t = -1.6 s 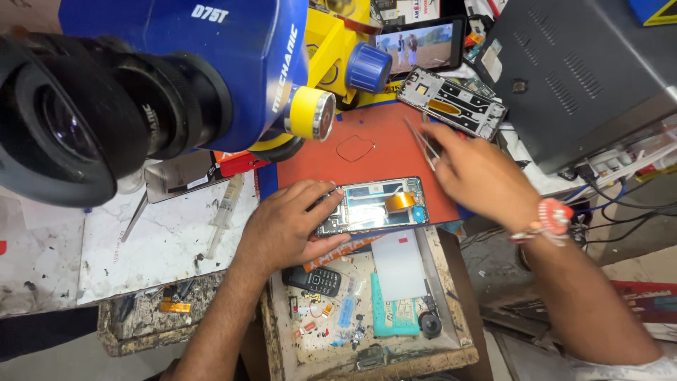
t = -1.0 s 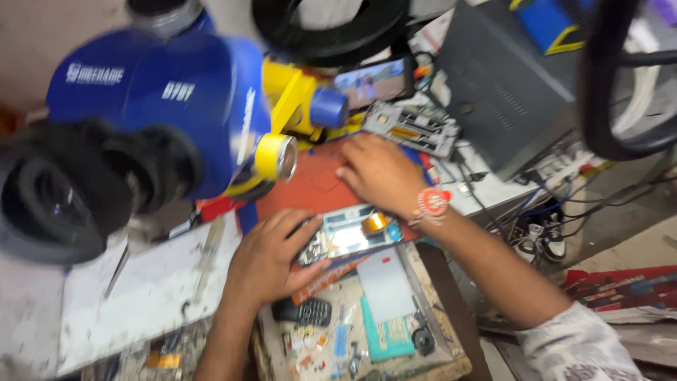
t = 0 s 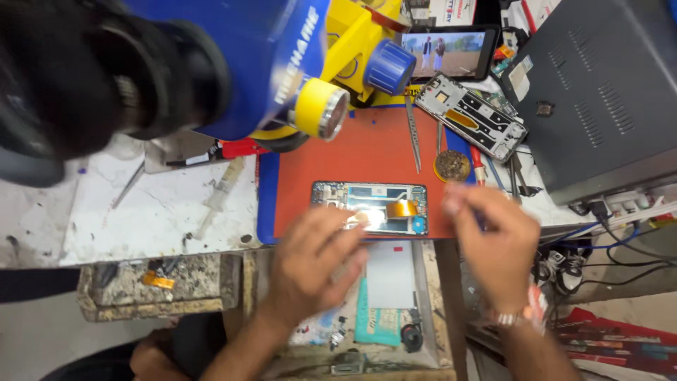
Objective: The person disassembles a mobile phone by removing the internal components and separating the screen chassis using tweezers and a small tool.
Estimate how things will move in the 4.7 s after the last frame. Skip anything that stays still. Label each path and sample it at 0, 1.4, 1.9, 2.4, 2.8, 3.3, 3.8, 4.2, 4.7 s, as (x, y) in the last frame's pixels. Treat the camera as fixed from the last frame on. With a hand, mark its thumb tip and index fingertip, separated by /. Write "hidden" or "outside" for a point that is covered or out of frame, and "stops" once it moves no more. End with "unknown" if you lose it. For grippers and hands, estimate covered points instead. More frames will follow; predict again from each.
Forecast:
thin black antenna wire: hidden (392, 263) (381, 304) hidden hidden hidden hidden hidden hidden
opened smartphone with orange flex cable: (369, 208) (369, 208) (369, 208) (369, 208) (367, 219) (368, 218) (372, 222) stops
left hand: (367, 252)/(363, 220) (333, 274)/(334, 261) (375, 311)/(375, 301) (338, 266)/(287, 208) (338, 252)/(296, 191) (339, 252)/(294, 193) (350, 261)/(294, 187) (348, 258)/(304, 198) (348, 259)/(313, 207)
right hand: (455, 200)/(456, 187) (458, 283)/(456, 268) (380, 309)/(384, 288) (420, 263)/(425, 262) (429, 187)/(437, 187) (413, 182)/(421, 185) (343, 200)/(345, 195) (340, 194)/(349, 182) (340, 196)/(345, 193)

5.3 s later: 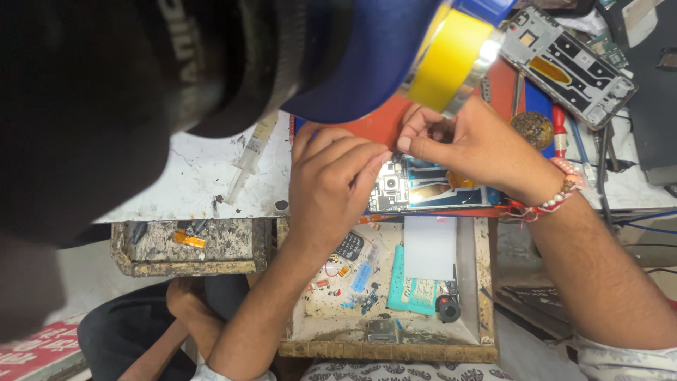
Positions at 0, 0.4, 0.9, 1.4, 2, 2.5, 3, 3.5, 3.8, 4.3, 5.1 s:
thin black antenna wire: hidden hidden hidden (421, 145) (442, 136) (435, 141) (424, 129) (412, 117) (407, 118) (411, 121) (404, 111)
opened smartphone with orange flex cable: (434, 182) (433, 177) (437, 177) (437, 180) (434, 178) (435, 178) (434, 183) (429, 178) (432, 177) (410, 183) (423, 187)
left hand: (385, 158)/(380, 149) (383, 151)/(379, 149) (382, 149)/(377, 147) (389, 160)/(387, 157) (389, 162)/(387, 159) (387, 159)/(384, 157) (389, 161)/(383, 136) (387, 166)/(390, 153) (384, 160)/(383, 142) (380, 158)/(379, 145) (364, 146)/(369, 138)
right hand: (406, 146)/(402, 145) (417, 122)/(400, 131) (431, 122)/(409, 122) (474, 157)/(454, 157) (518, 152)/(500, 139) (522, 160)/(496, 141) (434, 165)/(431, 144) (457, 128)/(457, 117) (485, 127)/(532, 81) (403, 170)/(406, 164) (417, 163)/(405, 152)

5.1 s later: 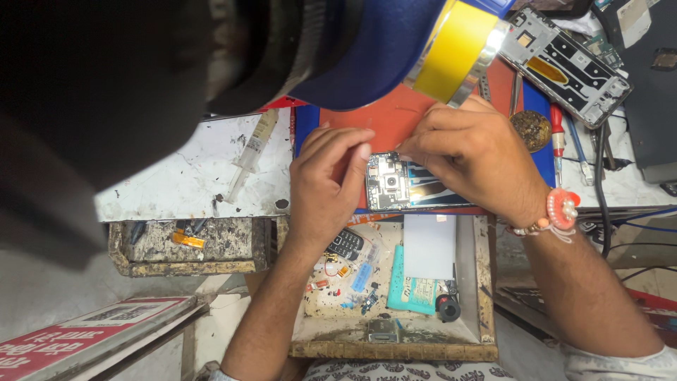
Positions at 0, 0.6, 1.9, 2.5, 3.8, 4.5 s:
thin black antenna wire: (407, 111) (389, 156) (404, 107) stops
left hand: (368, 145)/(372, 137) (384, 156)/(379, 156) (346, 184)/(365, 162) (345, 184)/(364, 162) (344, 184)/(367, 159) (348, 188)/(370, 161)
right hand: (419, 162)/(407, 151) (401, 168)/(398, 156) (395, 164)/(386, 152) (397, 165)/(386, 153) (399, 163)/(382, 153) (407, 163)/(395, 154)

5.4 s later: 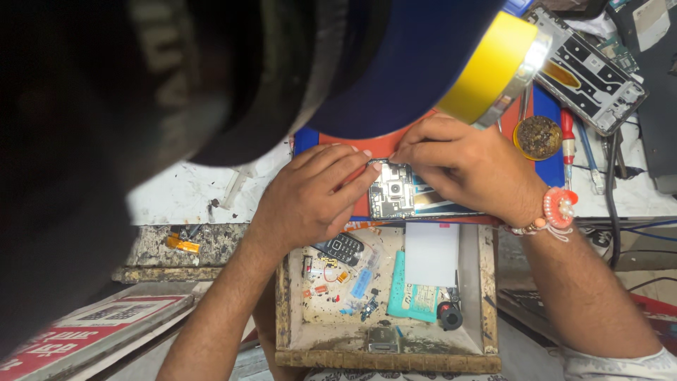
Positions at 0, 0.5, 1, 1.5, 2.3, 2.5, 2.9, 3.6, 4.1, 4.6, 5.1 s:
thin black antenna wire: (383, 160) (383, 160) (378, 161) (378, 160) (375, 161) (375, 161) (375, 161) (374, 160) (372, 160) (368, 143) (368, 145)
opened smartphone with orange flex cable: (428, 196) (429, 196) (427, 198) (428, 198) (428, 197) (427, 197) (428, 198) (435, 190) (437, 186) stops
right hand: (414, 169)/(401, 160) (409, 168)/(399, 157) (408, 171)/(399, 163) (396, 169)/(402, 160) (393, 169)/(395, 161) (396, 169)/(396, 163) (397, 173)/(394, 162) (387, 160)/(388, 157) (382, 158)/(384, 150) (379, 160)/(377, 156) (380, 159)/(380, 155)

